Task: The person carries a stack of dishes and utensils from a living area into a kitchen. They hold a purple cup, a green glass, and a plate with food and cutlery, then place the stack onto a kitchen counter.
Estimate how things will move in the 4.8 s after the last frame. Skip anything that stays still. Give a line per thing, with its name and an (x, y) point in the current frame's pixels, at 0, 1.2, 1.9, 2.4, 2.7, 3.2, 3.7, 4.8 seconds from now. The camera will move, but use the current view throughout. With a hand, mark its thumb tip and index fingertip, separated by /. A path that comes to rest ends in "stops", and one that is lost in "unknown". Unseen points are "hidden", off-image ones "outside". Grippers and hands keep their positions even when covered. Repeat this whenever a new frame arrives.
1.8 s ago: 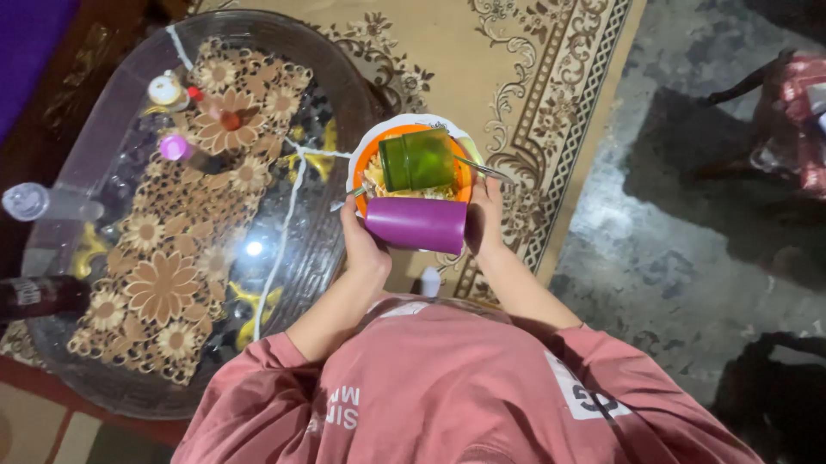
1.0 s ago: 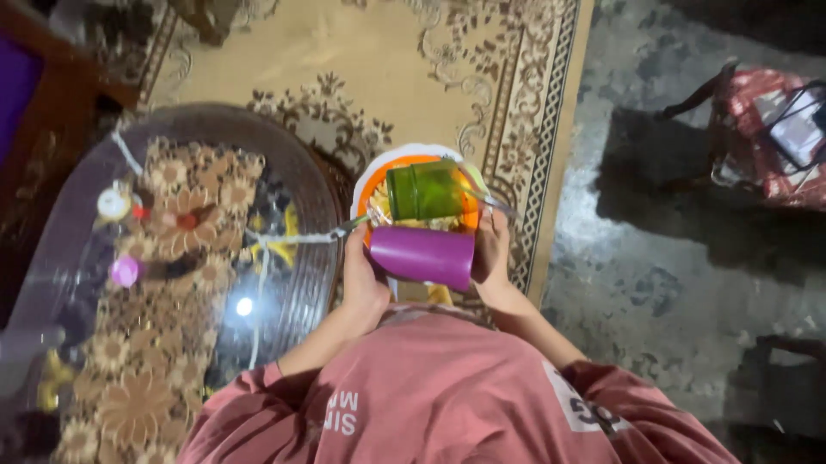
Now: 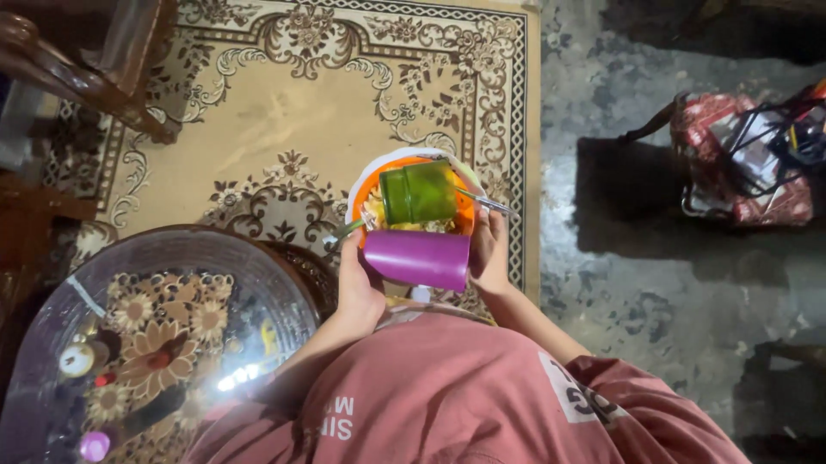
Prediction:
stack of dishes with cups and cutlery: (416, 218) outside outside outside outside outside outside outside
left hand: (359, 226)/(368, 232) outside outside outside outside outside outside outside
right hand: (484, 213)/(472, 217) (419, 13)/(427, 12) outside outside outside outside outside outside

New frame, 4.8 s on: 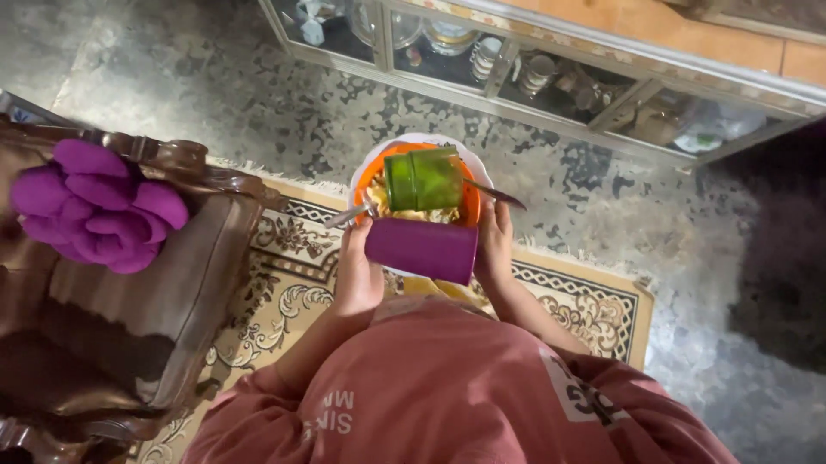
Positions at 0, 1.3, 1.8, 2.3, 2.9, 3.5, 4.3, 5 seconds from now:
stack of dishes with cups and cutlery: (421, 208) (311, 1) outside outside outside outside outside outside
left hand: (373, 215)/(371, 211) (272, 20)/(279, 34) outside outside outside outside outside outside
right hand: (487, 202)/(494, 190) outside outside outside outside outside outside outside

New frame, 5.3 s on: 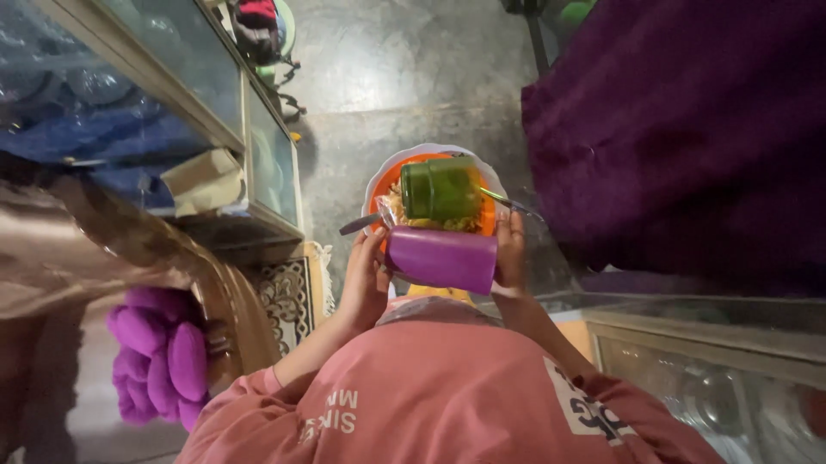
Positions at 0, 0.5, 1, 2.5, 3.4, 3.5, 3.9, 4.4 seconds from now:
stack of dishes with cups and cutlery: (435, 215) (400, 140) (431, 50) outside outside outside outside outside
left hand: (383, 231)/(377, 222) (354, 138)/(344, 150) (390, 30)/(374, 44) outside outside outside outside outside
right hand: (498, 212)/(501, 207) (462, 137)/(455, 147) (488, 53)/(496, 59) outside outside outside outside outside

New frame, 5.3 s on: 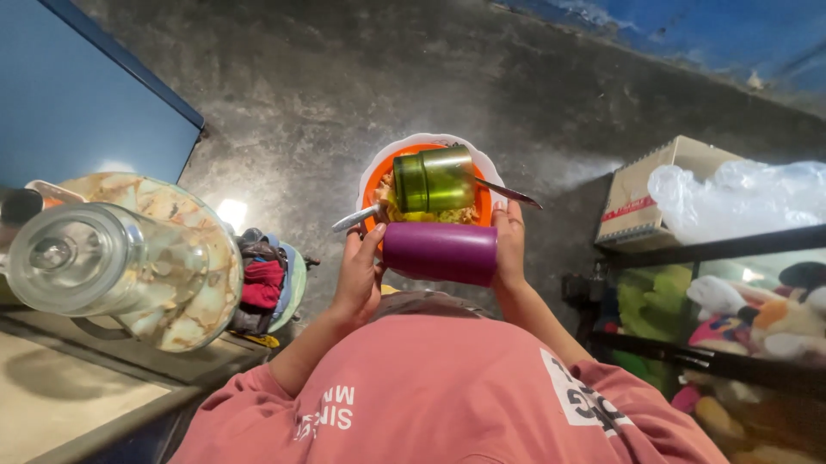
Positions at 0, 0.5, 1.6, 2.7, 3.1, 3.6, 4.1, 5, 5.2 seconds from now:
stack of dishes with cups and cutlery: (431, 208) (451, 174) (371, 102) outside outside outside outside outside outside
left hand: (386, 222)/(370, 210) (413, 192)/(393, 187) (331, 121)/(315, 128) (370, 15)/(349, 32) (367, 5)/(340, 26) outside outside outside outside
right hand: (496, 204)/(487, 201) (510, 161)/(504, 155) (424, 83)/(430, 77) outside outside outside outside outside outside

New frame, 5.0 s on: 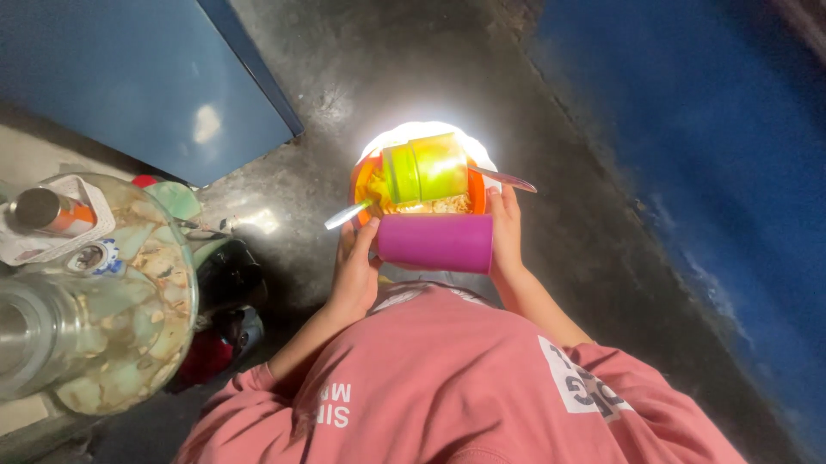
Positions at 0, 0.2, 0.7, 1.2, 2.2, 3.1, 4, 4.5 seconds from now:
stack of dishes with cups and cutlery: (425, 198) (446, 186) (469, 166) (451, 122) (403, 49) outside outside outside
left hand: (376, 219)/(355, 204) (404, 206)/(380, 194) (428, 189)/(413, 180) (407, 185)/(408, 145) (362, 70)/(350, 75) outside outside outside
right hand: (491, 186)/(500, 178) (510, 168)/(518, 163) (533, 149)/(538, 144) (511, 112)/(512, 99) (454, 7)/(461, 21) outside outside outside

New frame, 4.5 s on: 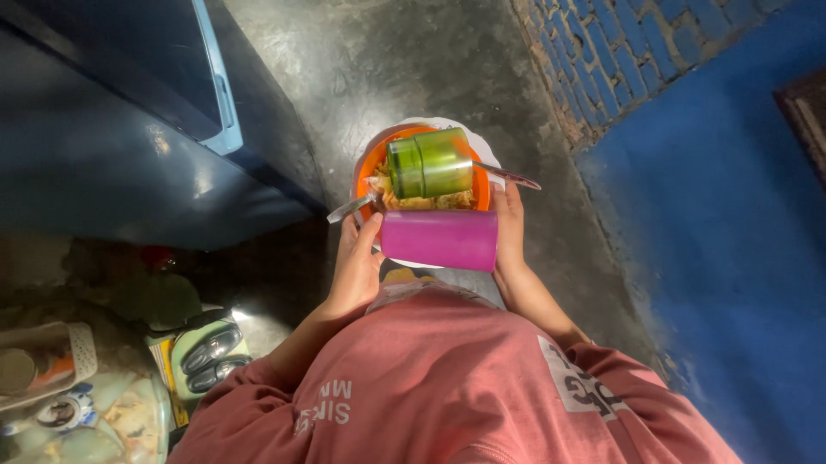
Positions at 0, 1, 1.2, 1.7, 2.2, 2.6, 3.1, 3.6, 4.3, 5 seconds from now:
stack of dishes with cups and cutlery: (427, 195) (442, 89) (455, 71) (460, 46) outside outside outside outside outside outside
left hand: (383, 215)/(366, 202) (402, 102)/(385, 102) (415, 86)/(402, 86) (424, 51)/(415, 55) (381, 1)/(375, 10) outside outside outside outside outside
right hand: (496, 185)/(485, 177) (508, 69)/(493, 68) (519, 52)/(506, 52) (523, 36)/(512, 38) outside outside outside outside outside outside

